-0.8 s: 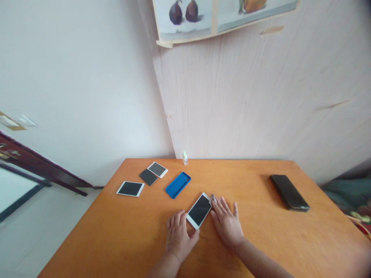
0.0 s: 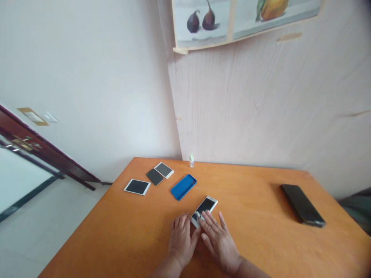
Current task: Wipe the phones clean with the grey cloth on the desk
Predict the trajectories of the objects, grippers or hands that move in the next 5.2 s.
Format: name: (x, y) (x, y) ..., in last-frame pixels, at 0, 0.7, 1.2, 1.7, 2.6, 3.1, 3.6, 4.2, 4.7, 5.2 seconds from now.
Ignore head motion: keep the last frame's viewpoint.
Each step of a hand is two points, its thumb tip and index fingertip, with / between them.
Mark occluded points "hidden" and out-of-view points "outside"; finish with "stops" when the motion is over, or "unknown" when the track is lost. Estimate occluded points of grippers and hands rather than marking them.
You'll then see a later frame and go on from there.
white smartphone: (204, 211) (200, 207) stops
small grey cloth: (200, 217) (197, 201) (187, 213) (192, 204) (195, 198) (199, 192) (204, 187) (211, 186) (208, 205) (210, 210)
left hand: (197, 229)/(193, 218) (191, 224)/(193, 219) (191, 225)/(193, 216) (191, 224)/(193, 219) (191, 224)/(193, 218) (191, 224)/(193, 219) (191, 223)/(192, 219) (191, 223)/(192, 219) (190, 223)/(191, 222) (188, 222)/(189, 221)
right hand: (205, 233)/(199, 218) (199, 220)/(194, 206) (194, 226)/(187, 212) (199, 221)/(191, 207) (200, 214)/(193, 202) (202, 210)/(196, 197) (206, 204)/(200, 192) (209, 192)/(207, 187) (208, 198)/(207, 199) (209, 203)/(207, 200)

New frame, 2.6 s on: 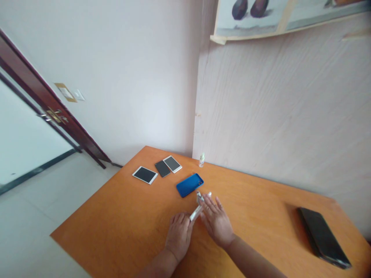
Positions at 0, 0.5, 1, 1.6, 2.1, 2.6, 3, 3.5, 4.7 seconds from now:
small grey cloth: (201, 198) (206, 193) (211, 189) (218, 189) (212, 208) (213, 214) (216, 219) (216, 214) (205, 209)
left hand: (192, 223)/(194, 218) (192, 223)/(194, 218) (191, 222)/(193, 218) (192, 222)/(194, 218) (190, 222)/(192, 221) (189, 220)/(190, 220) (192, 217)/(187, 203) (196, 222)/(189, 205) (194, 225)/(193, 210)
right hand: (202, 215)/(198, 201) (205, 212)/(201, 198) (211, 207)/(207, 194) (216, 196)/(214, 190) (213, 201)/(212, 202) (213, 206)/(211, 203) (216, 209)/(214, 207) (216, 205)/(214, 206) (200, 221)/(199, 208)

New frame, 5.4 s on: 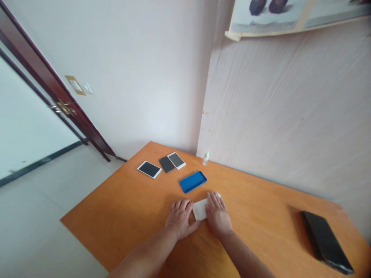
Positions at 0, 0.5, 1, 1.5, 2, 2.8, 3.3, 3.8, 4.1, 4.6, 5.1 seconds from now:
white smartphone: (206, 207) (206, 207) (207, 207) (207, 208) (208, 209) (212, 221) (213, 220) (213, 220) (214, 220) (210, 217) (209, 217)
small grey cloth: (216, 196) (223, 202) (212, 206) (201, 210) (200, 207) (226, 225) (234, 232) (234, 232) (217, 229) (220, 223) (228, 223)
left hand: (198, 222)/(195, 206) (198, 222)/(195, 206) (197, 221)/(195, 206) (197, 222)/(195, 205) (194, 222)/(195, 205) (195, 224)/(200, 208) stops
right hand: (205, 209)/(203, 198) (210, 214)/(213, 201) (205, 221)/(206, 208) (199, 223)/(199, 209) (198, 219)/(197, 207) (210, 236)/(215, 221) (219, 235)/(225, 223) (214, 234)/(222, 223) (204, 237)/(210, 224) (205, 231)/(209, 220) (209, 226)/(214, 215)

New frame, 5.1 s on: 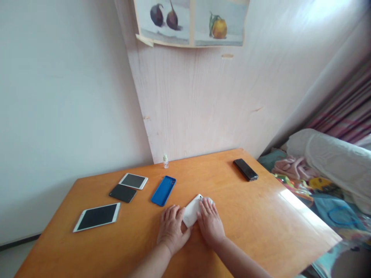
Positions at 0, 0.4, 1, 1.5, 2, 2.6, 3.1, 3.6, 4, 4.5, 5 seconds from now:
white smartphone: (194, 211) (193, 211) (194, 209) (192, 211) (193, 210) (194, 209) (195, 209) (194, 209) (194, 195) stops
small grey cloth: (208, 202) (200, 198) (187, 205) (201, 196) (207, 199) (188, 214) (187, 211) (189, 207) (189, 193) (185, 196) (185, 195)
left hand: (187, 226)/(185, 210) (187, 227)/(185, 210) (186, 225)/(181, 206) (187, 226)/(184, 212) (186, 226)/(184, 212) (184, 227)/(185, 212) (184, 226)/(183, 212) (184, 225)/(182, 210) (185, 207)/(184, 198) (183, 208)/(183, 197) (181, 208)/(182, 195)
right hand: (197, 218)/(196, 205) (194, 214)/(192, 203) (187, 217)/(182, 206) (196, 212)/(194, 201) (198, 215)/(198, 203) (189, 227)/(186, 214) (188, 225)/(183, 212) (189, 223)/(185, 210) (187, 205)/(186, 195) (186, 208)/(183, 198) (185, 205)/(183, 195)

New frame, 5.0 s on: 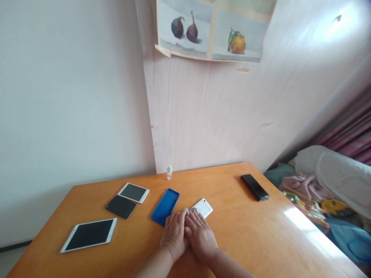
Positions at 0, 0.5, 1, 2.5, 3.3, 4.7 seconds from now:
white smartphone: (199, 212) (198, 213) (198, 212) (197, 213) (189, 206) (198, 218)
small grey cloth: (190, 212) (198, 216) (201, 217) (219, 220) (223, 224) (223, 224)
blue phone case: (165, 206) (165, 206) (165, 206) (165, 206) (165, 206) (190, 226)
left hand: (185, 228)/(187, 212) (187, 227)/(189, 216) (186, 225)/(188, 215) (190, 229)/(188, 215) (180, 213)/(182, 220) (182, 256)/(187, 249)
right hand: (190, 224)/(187, 212) (193, 231)/(193, 217) (189, 231)/(195, 216) (212, 231)/(210, 220) (196, 219)/(192, 220) (206, 226)/(205, 229)

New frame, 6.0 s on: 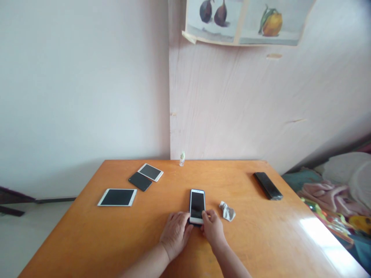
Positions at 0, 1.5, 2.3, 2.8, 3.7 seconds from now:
white smartphone: (197, 206) (197, 206) (197, 207) (197, 207) (206, 213)
blue phone case: (197, 208) (197, 208) (197, 208) (197, 208) (205, 214)
left hand: (191, 226)/(192, 218) (188, 225)/(193, 218) (190, 227)/(194, 218) (196, 199)/(193, 197) (202, 199)/(200, 197)
right hand: (203, 211)/(203, 217) (194, 207)/(197, 194) (199, 207)/(198, 197) (202, 212)/(204, 208) (216, 197)/(208, 195)

